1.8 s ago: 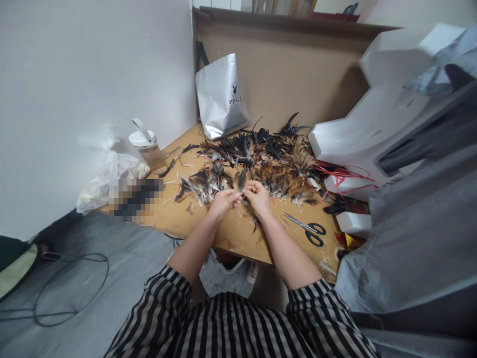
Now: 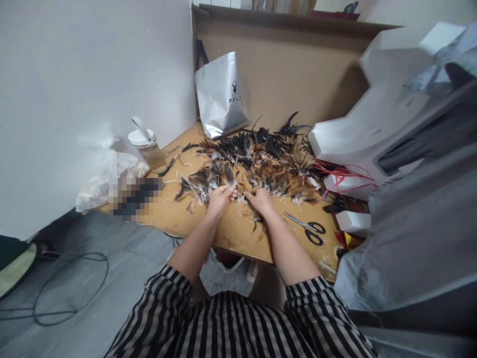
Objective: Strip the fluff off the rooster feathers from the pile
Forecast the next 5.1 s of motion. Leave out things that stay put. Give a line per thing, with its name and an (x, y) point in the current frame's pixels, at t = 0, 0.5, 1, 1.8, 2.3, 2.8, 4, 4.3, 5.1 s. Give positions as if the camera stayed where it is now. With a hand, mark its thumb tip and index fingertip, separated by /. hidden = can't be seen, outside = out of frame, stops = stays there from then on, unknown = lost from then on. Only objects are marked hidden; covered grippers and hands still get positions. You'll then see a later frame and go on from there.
bunch of brown and dark rooster feathers: (230, 177) (231, 178) (235, 179) (239, 181) (246, 184) (221, 175) (240, 182) (231, 177) (231, 178)
left hand: (235, 188)/(235, 189) (236, 189)/(238, 189) (239, 191)/(242, 190) (242, 193)/(243, 194) (244, 195)/(243, 198) (230, 185)/(230, 186) (242, 194)/(242, 196) (236, 189)/(237, 192) (237, 190)/(237, 190)
right hand: (245, 193)/(248, 196) (254, 184)/(252, 186) (250, 185)/(253, 181) (249, 184)/(254, 180) (249, 185)/(252, 181) (262, 179)/(267, 176) (243, 188)/(246, 182) (252, 185)/(253, 184) (256, 184)/(256, 187)

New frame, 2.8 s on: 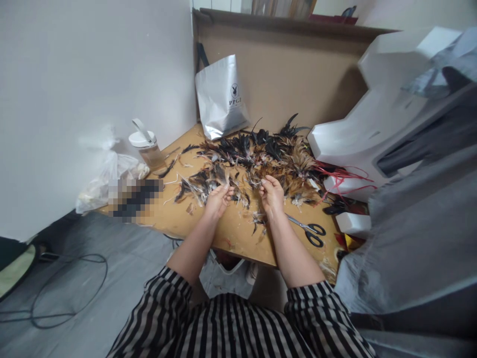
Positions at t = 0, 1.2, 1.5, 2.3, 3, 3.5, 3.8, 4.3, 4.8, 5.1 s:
bunch of brown and dark rooster feathers: (221, 177) (240, 184) (231, 179) (231, 179) (229, 179) (218, 177) (223, 180) (235, 180) (240, 183) (241, 183)
slender dark feather: hidden hidden (249, 179) (250, 182) (247, 180) (239, 184) (234, 185) hidden hidden hidden
left hand: (230, 187)/(230, 188) (242, 196)/(242, 198) (236, 191)/(237, 193) (237, 192)/(238, 192) (236, 191)/(237, 188) (227, 186)/(228, 184) (232, 189)/(234, 187) (239, 192)/(240, 194) (242, 195)/(242, 197) (243, 196)/(242, 198)
right hand: (262, 181)/(267, 178) (243, 190)/(247, 183) (252, 186)/(253, 186) (256, 186)/(256, 188) (250, 190)/(249, 194) (244, 188)/(244, 193) stops

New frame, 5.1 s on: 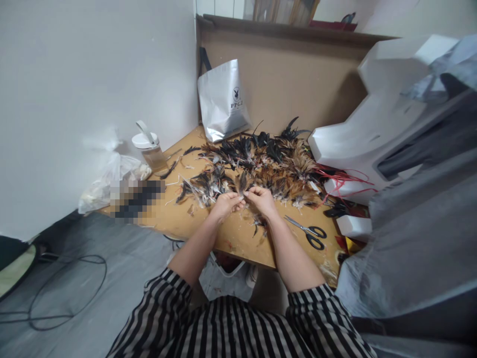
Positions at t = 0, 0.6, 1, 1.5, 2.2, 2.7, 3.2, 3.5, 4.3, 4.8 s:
bunch of brown and dark rooster feathers: (242, 185) (231, 182) (231, 181) (235, 182) (234, 184) (233, 186) (238, 186) stops
brown rooster feather: hidden (245, 199) (245, 199) (248, 188) (243, 186) hidden hidden hidden hidden hidden
left hand: (244, 198)/(243, 200) (237, 192)/(238, 195) (237, 192)/(237, 194) (241, 196)/(241, 196) (240, 196)/(241, 197) (238, 196)/(239, 195) (242, 198)/(243, 200) stops

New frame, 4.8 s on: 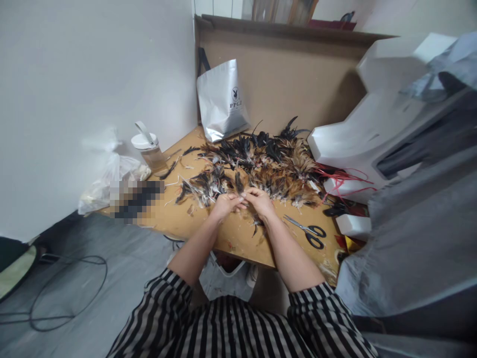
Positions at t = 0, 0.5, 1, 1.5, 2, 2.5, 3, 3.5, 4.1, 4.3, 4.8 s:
bunch of brown and dark rooster feathers: (239, 185) (227, 180) (225, 180) (230, 181) (235, 186) (237, 188) (235, 183) (240, 185) (232, 183) (234, 184) (240, 185)
tan feather with white fluff: hidden hidden (254, 192) (249, 191) (247, 186) (249, 184) hidden hidden hidden hidden hidden
left hand: (244, 198)/(245, 201) (234, 190)/(235, 193) (233, 190)/(233, 192) (237, 193)/(238, 194) (240, 199)/(242, 197) (240, 199)/(241, 198) (240, 196)/(240, 196) (244, 199)/(244, 200) (238, 195)/(240, 195) (241, 196)/(242, 196) (243, 199)/(243, 200)
right hand: (243, 194)/(244, 196) (253, 189)/(252, 190) (255, 198)/(255, 200) (251, 192)/(251, 196) (249, 190)/(251, 193) (248, 190)/(249, 192) (247, 191)/(246, 190) (246, 192)/(246, 194) (250, 189)/(250, 190) (246, 192)/(246, 194) (245, 193)/(245, 194)

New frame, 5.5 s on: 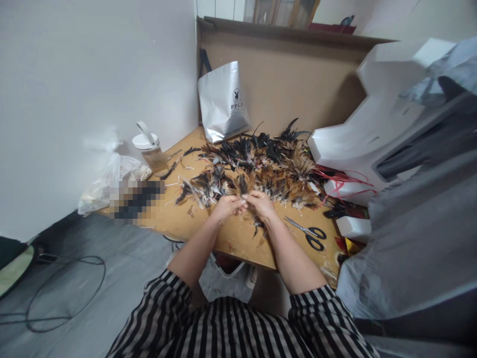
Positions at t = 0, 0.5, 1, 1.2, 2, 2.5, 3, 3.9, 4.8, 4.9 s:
bunch of brown and dark rooster feathers: (243, 186) (227, 181) (227, 181) (228, 181) (228, 182) (231, 183) (231, 184) (240, 185) (228, 181) (228, 181)
slender pale brown feather: hidden hidden (240, 201) (243, 196) (242, 185) (240, 189) hidden hidden hidden hidden
left hand: (246, 202)/(246, 205) (235, 191)/(236, 195) (234, 191)/(235, 194) (235, 192)/(236, 194) (236, 192)/(238, 194) (238, 194)/(239, 196) (239, 194)/(239, 197) (244, 199)/(243, 203) (234, 191)/(234, 192) (234, 191)/(234, 192)
right hand: (244, 196)/(247, 201) (245, 198)/(245, 199) (244, 203)/(244, 206) (246, 196)/(246, 201) (248, 192)/(247, 195) (243, 195)/(242, 196) (241, 196)/(239, 198) (245, 195)/(244, 197) (242, 207)/(241, 210) (243, 202)/(243, 205)

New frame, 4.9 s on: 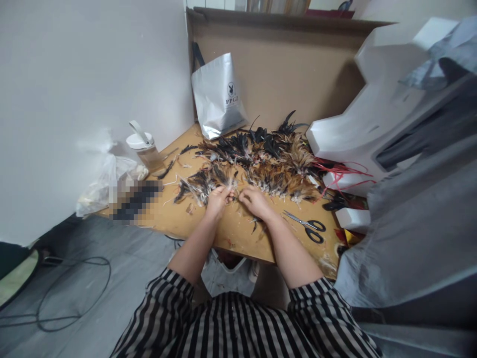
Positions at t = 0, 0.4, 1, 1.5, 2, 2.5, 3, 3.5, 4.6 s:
slender pale brown feather: hidden hidden (239, 192) (246, 185) (242, 180) hidden hidden hidden hidden
left hand: (232, 188)/(232, 189) (231, 187)/(232, 188) (233, 188)/(234, 189) (236, 190)/(238, 191) (237, 193)/(239, 194) (237, 193)/(239, 194) (236, 191)/(238, 190) (240, 194)/(240, 198) (239, 191)/(239, 196)
right hand: (241, 198)/(241, 201) (244, 197)/(244, 198) (240, 190)/(240, 191) (253, 181)/(253, 181) (249, 185)/(248, 181) (243, 192)/(239, 191) (244, 187)/(243, 190) (241, 189)/(241, 191) (283, 172)/(281, 174)

